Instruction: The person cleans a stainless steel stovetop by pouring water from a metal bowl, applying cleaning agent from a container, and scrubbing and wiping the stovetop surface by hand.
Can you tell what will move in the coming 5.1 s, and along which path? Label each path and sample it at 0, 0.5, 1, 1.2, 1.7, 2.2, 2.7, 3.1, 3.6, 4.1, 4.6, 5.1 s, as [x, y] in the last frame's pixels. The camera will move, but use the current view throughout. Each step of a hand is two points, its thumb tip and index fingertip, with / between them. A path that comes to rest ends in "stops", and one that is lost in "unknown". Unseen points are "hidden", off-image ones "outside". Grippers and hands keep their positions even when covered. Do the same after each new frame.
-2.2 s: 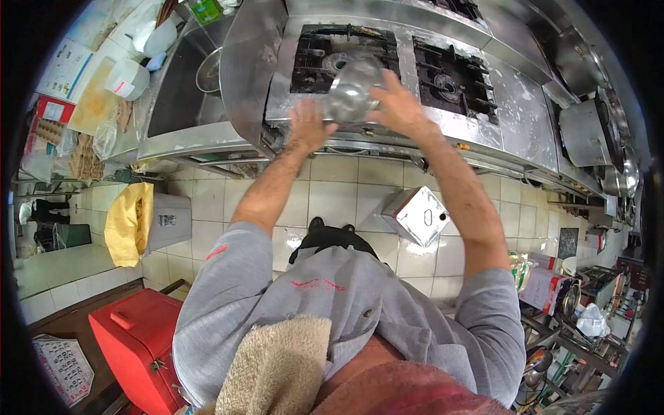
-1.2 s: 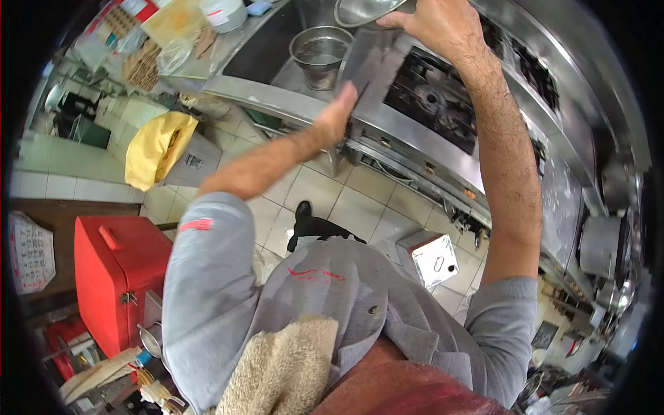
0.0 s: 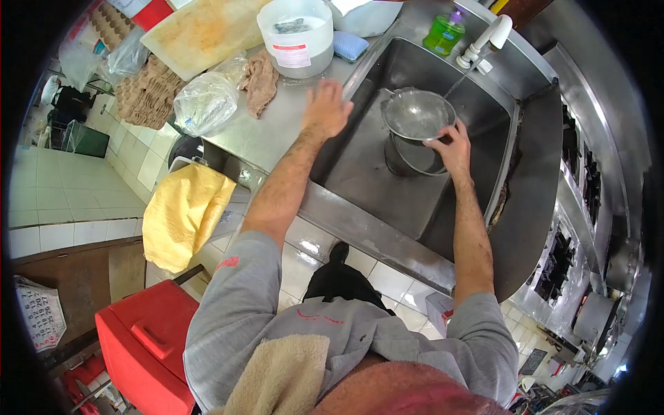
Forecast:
small stainless steel bowl: [419, 114] [371, 125] [509, 282] [551, 328] [547, 323] [579, 266] [591, 225] [599, 251] [623, 225] [452, 135] [437, 126] [532, 87]
left hand: [347, 98]/[329, 77] [324, 130]/[320, 103] [442, 244]/[439, 215] [466, 302]/[471, 293] [518, 317]/[528, 304] [545, 254]/[555, 235] [558, 200]/[553, 178] [569, 236]/[566, 227] [616, 220]/[612, 201] [438, 135]/[435, 108] [429, 130]/[422, 119] [522, 97]/[514, 90]
right hand: [428, 141]/[441, 132] [381, 158]/[395, 138] [500, 299]/[524, 284] [534, 341]/[552, 334] [537, 334]/[548, 331] [572, 278]/[580, 274] [587, 230]/[593, 225] [595, 257]/[601, 254] [616, 248]/[620, 240] [527, 207]/[536, 187] [538, 184]/[544, 177] [595, 186]/[599, 181]

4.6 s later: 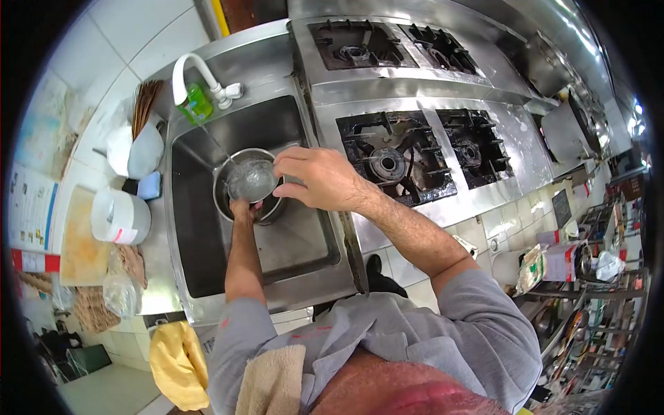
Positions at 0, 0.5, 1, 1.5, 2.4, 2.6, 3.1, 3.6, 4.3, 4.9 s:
small stainless steel bowl: [252, 181] [224, 104] [374, 45] [420, 61] [411, 43] [412, 28] [429, 15] [485, 42] [502, 78] [407, 52]
left hand: [246, 192]/[239, 187] [209, 141]/[209, 135] [365, 63]/[357, 59] [414, 62]/[401, 59] [402, 43]/[391, 44] [406, 21]/[385, 23] [405, 49]/[377, 48] [404, 73]/[381, 70] [473, 97]/[479, 84] [348, 83]/[325, 76]
right hand: [281, 192]/[284, 175] [395, 76]/[394, 65] [430, 72]/[428, 59] [413, 67]/[411, 58] [429, 57]/[428, 48] [420, 41]/[418, 39] [438, 16]/[438, 20] [491, 43]/[492, 50] [510, 93]/[508, 79] [421, 73]/[417, 56]

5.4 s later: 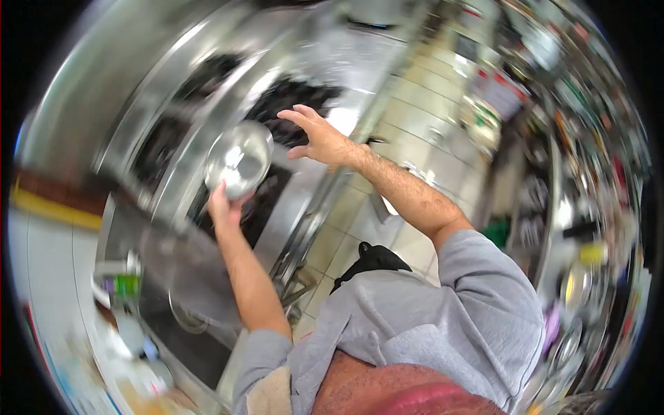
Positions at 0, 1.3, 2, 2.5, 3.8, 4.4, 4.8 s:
small stainless steel bowl: [240, 160] [452, 151] [479, 166] [472, 165] [455, 163] [446, 163] [430, 157]
black thermos bottle: [581, 230] [612, 200] [619, 251] [624, 263] [639, 245] [637, 227] [598, 216]
left hand: [223, 179]/[229, 173] [445, 151]/[442, 154] [471, 162]/[468, 166] [464, 162]/[461, 166] [447, 163]/[444, 166] [439, 165]/[435, 166] [422, 163]/[416, 158]
right hand: [291, 155]/[281, 114] [597, 196]/[618, 199] unknown

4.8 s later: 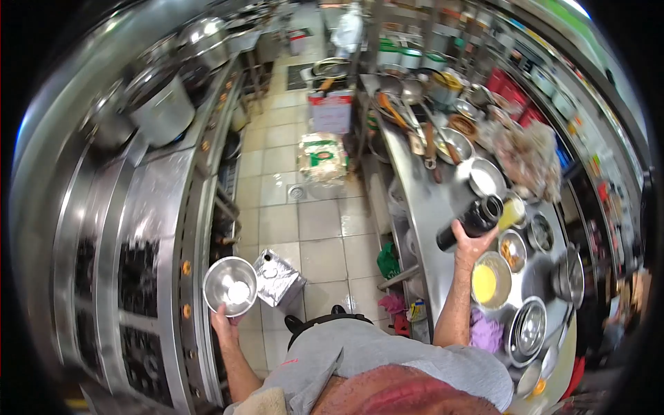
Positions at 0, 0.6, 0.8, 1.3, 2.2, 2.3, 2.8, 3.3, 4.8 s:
small stainless steel bowl: [230, 286] outside outside outside hidden hidden hidden [91, 371] [95, 236]
black thermos bottle: [469, 223] [464, 278] hidden hidden hidden hidden hidden hidden hidden
left hand: [222, 302]/[220, 295] outside unknown
right hand: [458, 221]/[495, 213] [383, 239]/[415, 230] [198, 363]/[193, 349] outside outside [115, 404]/[105, 397] [106, 388]/[97, 382] [99, 354]/[90, 346] [117, 217]/[119, 204]

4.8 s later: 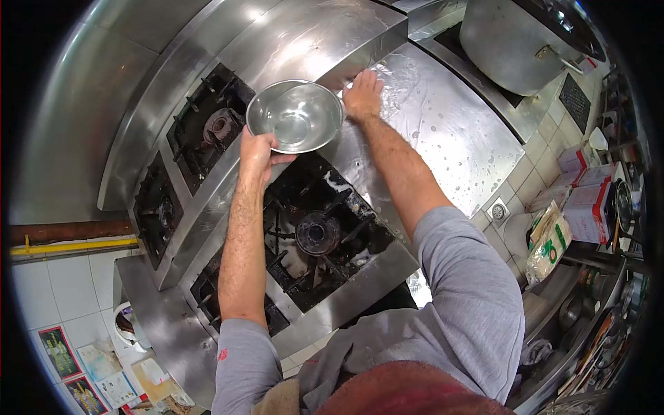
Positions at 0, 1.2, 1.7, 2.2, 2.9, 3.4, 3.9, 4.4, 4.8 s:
small stainless steel bowl: [295, 116] [351, 139] [391, 160] [387, 149] [462, 251] [415, 311] [376, 354] [526, 307] [533, 315]
left hand: [276, 143]/[267, 118] [331, 160]/[319, 130] [365, 175]/[358, 142] [356, 161]/[347, 125] [421, 251]/[424, 229] [414, 288]/[419, 270] [294, 347]/[274, 345] [449, 259]/[444, 245] [527, 146]/[521, 146]
right hand: [346, 87]/[362, 71] [412, 59]/[432, 54] [476, 109]/[497, 108] [401, 157]/[402, 128] [466, 296]/[478, 283] [444, 327]/[436, 320] [401, 361]/[396, 354] [510, 332]/[521, 329] [516, 331]/[520, 337]

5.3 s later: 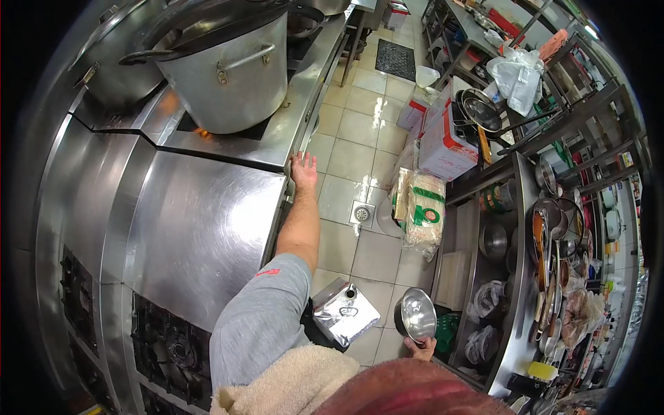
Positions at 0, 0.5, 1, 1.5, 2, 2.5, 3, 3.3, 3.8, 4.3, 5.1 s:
small stainless steel bowl: [417, 315] [414, 320] [412, 310] [337, 380] hidden outside outside outside hidden hidden [64, 367]
left hand: [291, 153]/[294, 151] [290, 148]/[293, 147] [343, 171]/[341, 173] [300, 404]/[298, 372] unknown
right hand: [405, 341]/[415, 340] [400, 345]/[412, 346] [398, 340]/[412, 339] [363, 390]/[369, 386] outside outside outside outside outside unknown

